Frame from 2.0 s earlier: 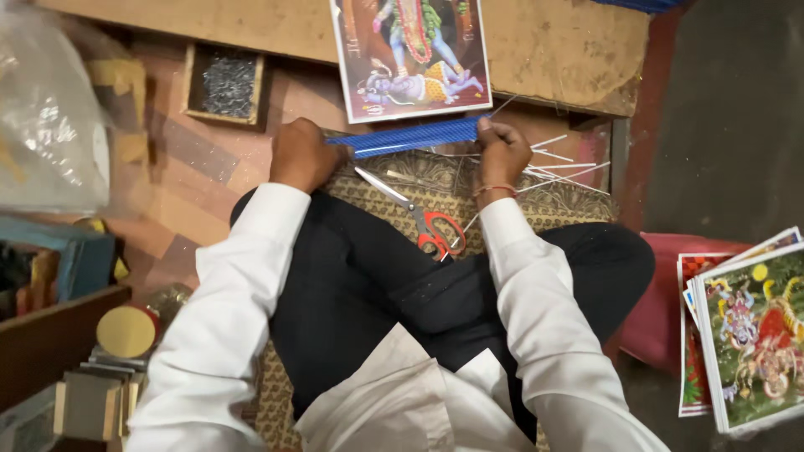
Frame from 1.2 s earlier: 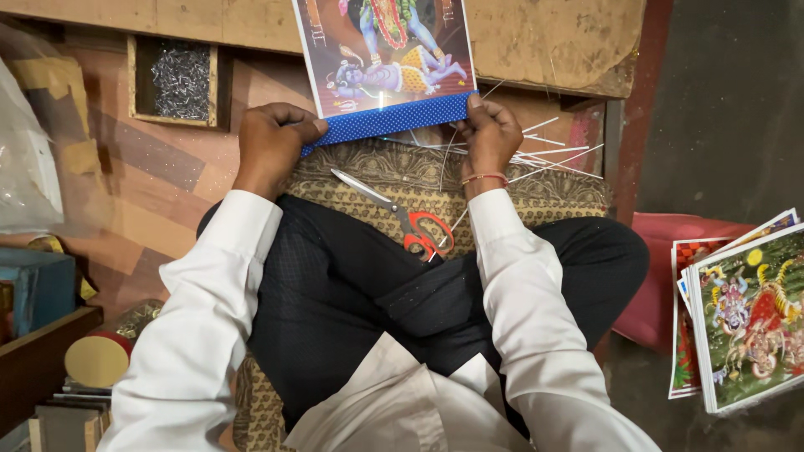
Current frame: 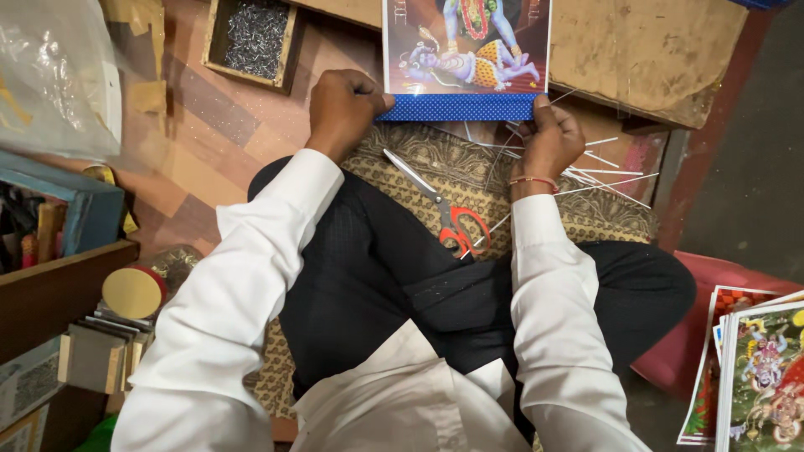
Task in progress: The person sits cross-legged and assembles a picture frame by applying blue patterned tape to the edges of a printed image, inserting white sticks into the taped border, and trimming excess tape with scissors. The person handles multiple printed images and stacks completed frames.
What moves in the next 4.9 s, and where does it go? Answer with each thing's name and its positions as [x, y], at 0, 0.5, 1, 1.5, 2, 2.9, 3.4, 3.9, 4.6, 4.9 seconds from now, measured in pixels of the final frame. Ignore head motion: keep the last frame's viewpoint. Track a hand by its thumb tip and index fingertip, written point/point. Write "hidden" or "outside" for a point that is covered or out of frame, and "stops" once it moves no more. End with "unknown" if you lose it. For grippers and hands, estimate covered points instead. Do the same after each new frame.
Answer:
Kali goddess picture panel: [467, 35] [467, 35] [467, 35] [467, 35] [454, 26] [443, 35] stops
blue dotted tape roll: [374, 110] [373, 111] [375, 111] [370, 119] [368, 116] [375, 120] [372, 122] [370, 124] [357, 126] [357, 128]
orange-handled scissors: [442, 203] [442, 203] [442, 203] [442, 203] [442, 203] [442, 203] [442, 203] [442, 203] [430, 227] [399, 203]
left hand: [390, 101]/[378, 102] [389, 100]/[379, 100] [388, 101]/[379, 101] [386, 104]/[382, 102] [389, 93]/[390, 90] [383, 96]/[384, 95] [380, 105]/[392, 59] [377, 103]/[389, 57] [372, 95]/[387, 55] [372, 98]/[386, 56]
right hand: [545, 98]/[544, 111] [544, 97]/[541, 108] [544, 96]/[541, 111] [544, 97]/[548, 106] [564, 84]/[561, 83] [502, 105]/[523, 92] [507, 101]/[527, 77] [549, 114]/[542, 82] [428, 239]/[420, 237] [404, 219]/[383, 215]

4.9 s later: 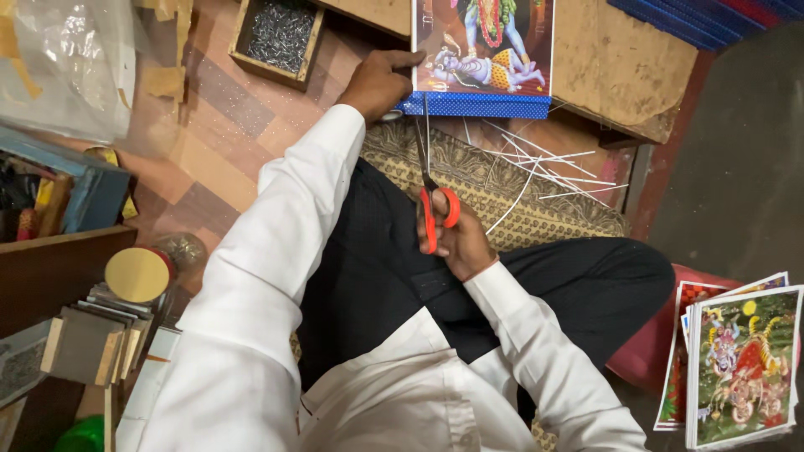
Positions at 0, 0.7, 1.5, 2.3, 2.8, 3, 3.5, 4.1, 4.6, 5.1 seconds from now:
Kali goddess picture panel: [485, 35] [483, 36] [484, 39] [501, 11] [586, 187] [603, 323] [518, 361] [501, 358] [511, 360] [523, 353]
blue dotted tape roll: [392, 114] [392, 113] hidden outside [370, 2] stops
orange-handled scissors: [428, 185] [417, 165] [454, 206] [425, 176] hidden hidden hidden hidden hidden hidden
left hand: [404, 90]/[418, 54] [408, 88]/[418, 53] [383, 45]/[377, 14] outside [617, 147]/[634, 81] [567, 287]/[594, 228] [458, 287]/[460, 252] [432, 227]/[443, 227] [443, 233]/[450, 236] [429, 215]/[439, 225]
right hand: [439, 194]/[413, 195] [418, 176]/[403, 176] [465, 235]/[463, 201] [466, 93]/[477, 78] [700, 271]/[690, 240] [751, 350]/[713, 291] [557, 350]/[599, 328] [582, 364]/[614, 346] [575, 353]/[610, 331] [533, 360]/[561, 329]

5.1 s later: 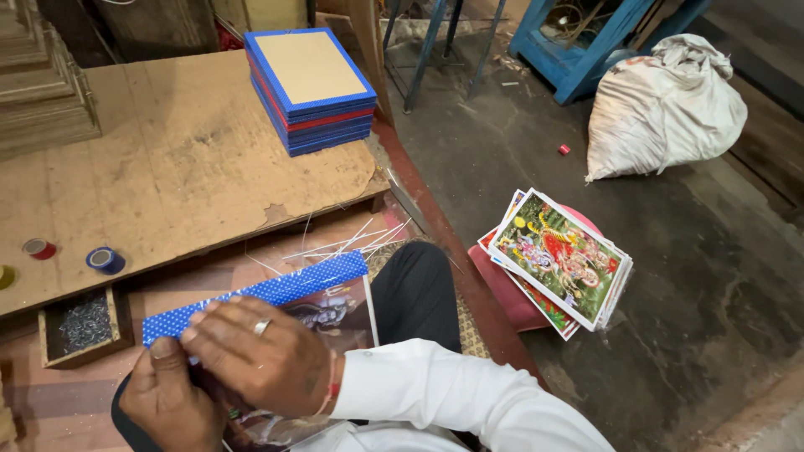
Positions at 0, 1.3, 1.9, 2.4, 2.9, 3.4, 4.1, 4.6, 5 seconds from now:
Kali goddess picture panel: [283, 364] [271, 369] [261, 374] [280, 367] [297, 368] [293, 377] [291, 376] [296, 371] [285, 376]
left hand: [160, 339]/[194, 341] [157, 372]/[189, 382] [163, 367]/[192, 352] [180, 366]/[136, 360] [271, 338]/[280, 306] [284, 324]/[287, 301] [239, 338]/[225, 300] [244, 336]/[240, 315] [178, 349]/[186, 334]
right hand: [219, 356]/[196, 326] [278, 325]/[250, 309] [252, 347]/[227, 321] [337, 310]/[314, 283] [326, 311]/[304, 285] [326, 305]/[324, 290] [364, 286]/[357, 289] [371, 286]/[366, 282] [362, 282]/[356, 266]

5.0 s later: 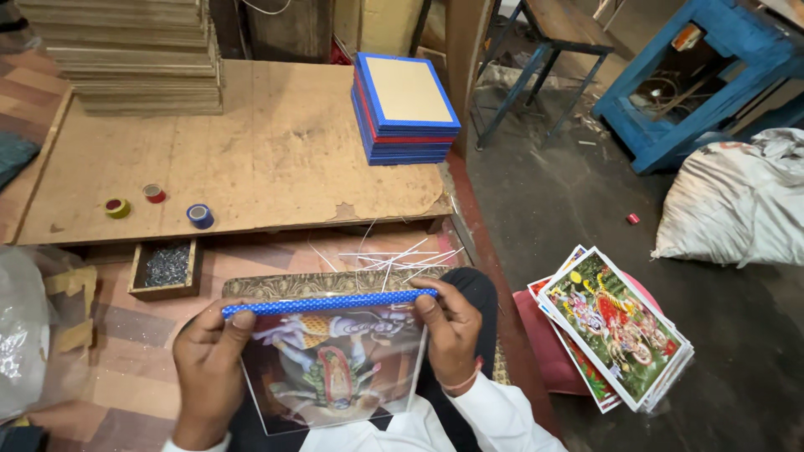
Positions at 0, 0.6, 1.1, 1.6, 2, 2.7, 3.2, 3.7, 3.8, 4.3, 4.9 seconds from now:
Kali goddess picture panel: [333, 364] [330, 332] [323, 244] [314, 258] [322, 227] [298, 194] stops
left hand: [250, 312]/[258, 300] [219, 264]/[236, 277] [278, 284]/[285, 279] [301, 311]/[299, 293] [298, 298]/[301, 293] [263, 250]/[268, 250] [266, 252]/[259, 247] stops
right hand: [421, 296]/[417, 280] [403, 316]/[397, 299] [401, 305]/[394, 302] [394, 312]/[377, 312] [378, 288]/[371, 284] [349, 230]/[347, 236] [360, 229]/[361, 223] stops

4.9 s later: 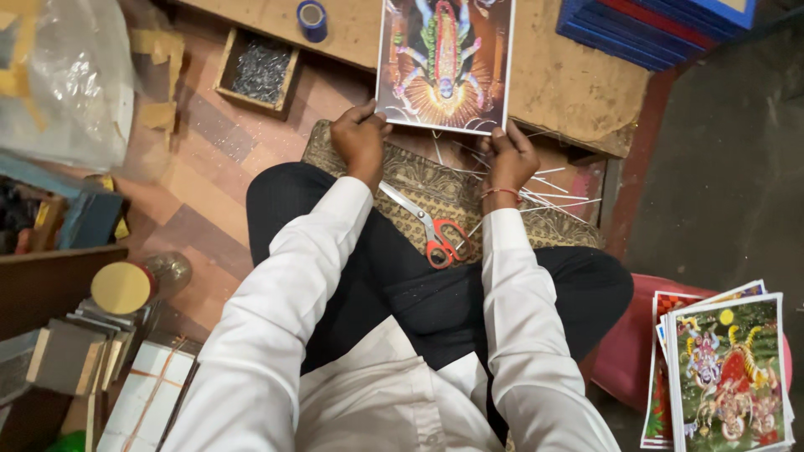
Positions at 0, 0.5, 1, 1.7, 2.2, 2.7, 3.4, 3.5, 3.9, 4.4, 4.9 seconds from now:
Kali goddess picture panel: [445, 53] [442, 59] [444, 65] [445, 56] [447, 58] [446, 57] [446, 53] [447, 49] [449, 71] stops
blue dotted tape roll: [312, 20] [312, 20] [312, 20] [312, 20] [312, 20] [312, 20] [312, 20] [313, 19] [388, 56] [440, 154] [426, 164]
left hand: [382, 110]/[375, 96] [384, 109]/[376, 95] [381, 113]/[377, 106] [396, 114]/[390, 116] [387, 116]/[370, 96] [384, 109]/[375, 94] [339, 54]/[303, 25] [326, 41]/[302, 5] [386, 80]/[379, 60] [431, 168]/[432, 157] [436, 182]/[419, 176]
right hand: [496, 127]/[505, 116] [498, 127]/[507, 116] [499, 127]/[508, 117] [499, 127]/[504, 120] [495, 127]/[505, 117] [496, 128]/[505, 117] [497, 133]/[503, 120] [497, 134]/[504, 120] [511, 133]/[528, 124] [463, 158]/[457, 143] [442, 164]/[446, 166]

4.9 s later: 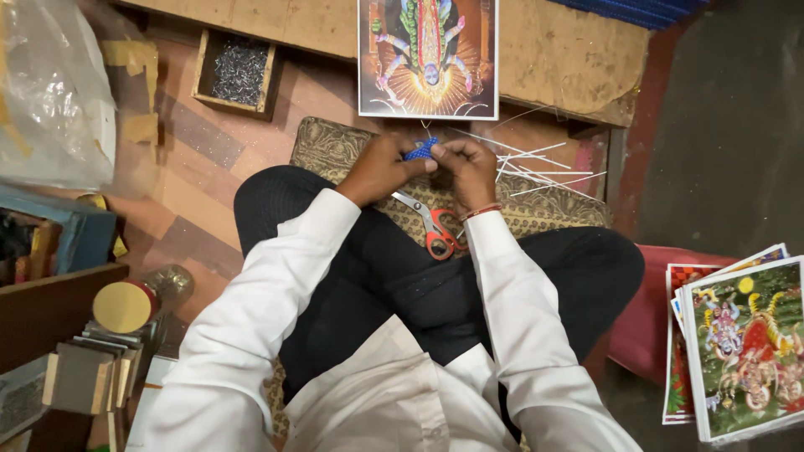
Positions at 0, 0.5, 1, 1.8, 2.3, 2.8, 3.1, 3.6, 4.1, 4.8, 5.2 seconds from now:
blue dotted tape roll: [421, 151] [339, 128] [343, 130] [346, 131] [353, 127] [354, 125] [353, 126] [351, 132] [367, 137] [376, 138] [386, 133]
left hand: [431, 169]/[414, 163] [357, 134]/[324, 138] [361, 120]/[352, 118] [361, 121]/[353, 119] [364, 117]/[353, 116] [364, 116]/[355, 115] [363, 115]/[355, 116] [364, 118]/[358, 116] [379, 120]/[380, 121] [379, 125]/[380, 127] [370, 117]/[379, 81]
right hand: [436, 149]/[441, 150] [487, 135]/[488, 140] [494, 126]/[494, 134] [495, 125]/[493, 134] [498, 122]/[496, 128] [499, 121]/[498, 130] [498, 121]/[496, 129] [496, 123]/[493, 131] [521, 113]/[519, 104] [494, 133]/[498, 100] [500, 128]/[507, 102]

